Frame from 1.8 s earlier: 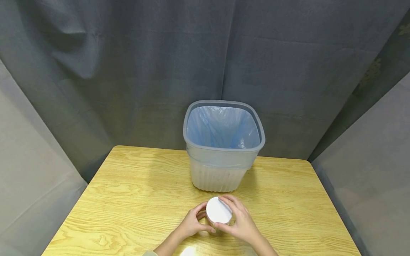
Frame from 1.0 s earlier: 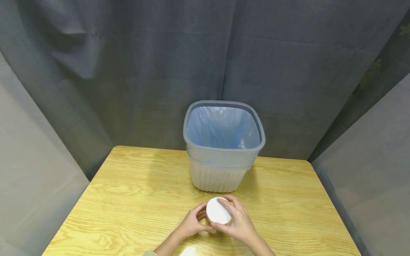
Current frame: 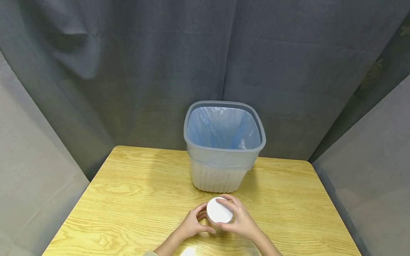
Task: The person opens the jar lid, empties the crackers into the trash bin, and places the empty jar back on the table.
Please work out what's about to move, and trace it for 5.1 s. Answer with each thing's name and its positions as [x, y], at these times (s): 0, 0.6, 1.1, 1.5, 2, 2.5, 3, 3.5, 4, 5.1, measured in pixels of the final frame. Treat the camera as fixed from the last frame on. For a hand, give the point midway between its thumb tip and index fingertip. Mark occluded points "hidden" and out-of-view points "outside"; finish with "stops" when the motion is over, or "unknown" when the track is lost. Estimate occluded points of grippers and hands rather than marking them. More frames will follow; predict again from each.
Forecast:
round white jar lid: [220, 211] [220, 209] [224, 204] [229, 201] [235, 197] [243, 194] [250, 193] [257, 193] [263, 195] [272, 203]
right hand: [221, 209] [222, 207] [226, 203] [231, 201] [237, 197] [244, 194] [252, 191] [259, 191] [264, 192] [273, 198]

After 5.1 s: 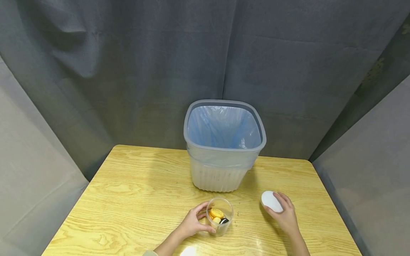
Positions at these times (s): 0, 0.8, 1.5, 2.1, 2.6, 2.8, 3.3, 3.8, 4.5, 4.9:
round white jar lid: [272, 202] [275, 207] [276, 210] stops
right hand: [273, 198] [276, 202] [276, 205] [276, 207] [276, 207] [276, 207] [281, 191] [287, 174] [287, 151] [284, 142]

